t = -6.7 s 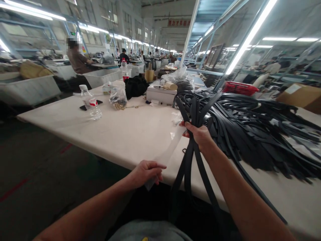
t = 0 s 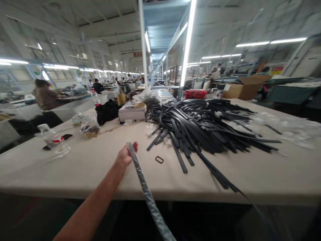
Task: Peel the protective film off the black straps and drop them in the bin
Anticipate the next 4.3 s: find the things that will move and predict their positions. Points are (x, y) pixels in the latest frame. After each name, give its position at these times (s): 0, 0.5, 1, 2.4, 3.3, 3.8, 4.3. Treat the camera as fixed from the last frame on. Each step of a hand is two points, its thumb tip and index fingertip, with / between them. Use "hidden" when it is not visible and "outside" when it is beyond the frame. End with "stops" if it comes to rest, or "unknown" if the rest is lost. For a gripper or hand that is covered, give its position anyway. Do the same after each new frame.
bunch of black straps: hidden (264, 229) outside hidden hidden hidden hidden
black strap: (147, 193) (207, 235) outside outside hidden hidden outside
clear plastic film sleeve: (147, 193) outside outside outside hidden hidden hidden
left hand: (130, 145)/(135, 141) (210, 222)/outside outside outside unknown

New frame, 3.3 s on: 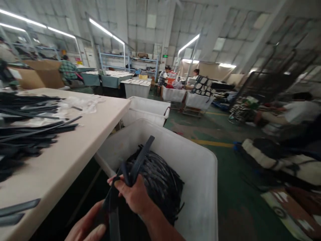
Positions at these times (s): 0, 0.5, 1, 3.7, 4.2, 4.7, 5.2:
bunch of black straps: (132, 174) (144, 186) (170, 175) outside outside hidden hidden
black strap: (109, 211) (121, 215) (102, 215) hidden hidden hidden hidden
clear plastic film sleeve: (113, 224) (121, 234) (138, 240) hidden hidden hidden hidden
right hand: (114, 180)/(109, 184) (126, 187)/(119, 189) (162, 167)/(157, 167) outside unknown

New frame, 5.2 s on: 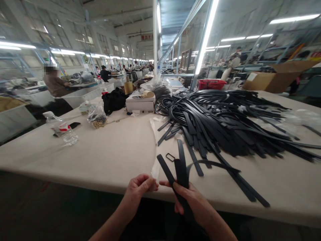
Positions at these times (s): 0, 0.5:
bunch of black straps: (182, 179) (171, 176)
clear plastic film sleeve: (156, 154) (157, 182)
left hand: (153, 178)/(155, 185) (161, 194)/(165, 206)
right hand: (173, 178)/(164, 181) (162, 179)/(160, 183)

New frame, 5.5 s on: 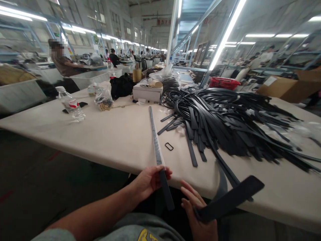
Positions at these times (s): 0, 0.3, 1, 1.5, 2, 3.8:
bunch of black straps: (216, 209) (185, 207) (233, 214) (278, 220) outside hidden
black strap: (160, 161) (160, 162) (151, 164) (219, 213) (232, 234) hidden
clear plastic film sleeve: (156, 142) (156, 146) (151, 164) (221, 231) (218, 240) hidden
left hand: (163, 166)/(167, 170) (167, 173)/(171, 178) (150, 121)/(154, 118) (209, 216)/(215, 227) (238, 239)/(229, 240) outside
right hand: (184, 200)/(179, 189) (172, 197)/(163, 189) unknown

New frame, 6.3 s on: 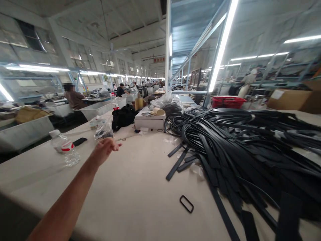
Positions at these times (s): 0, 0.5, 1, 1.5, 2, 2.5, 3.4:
bunch of black straps: hidden hidden outside outside (218, 224) (213, 232) (206, 220)
clear plastic film sleeve: (197, 170) (197, 170) (203, 180) (192, 230) (158, 170) (169, 220) outside
left hand: (121, 141)/(122, 150) (189, 169)/(192, 163) (198, 178)/(196, 180) (172, 210)/(175, 212) (144, 149)/(145, 148) (163, 191)/(165, 191) outside

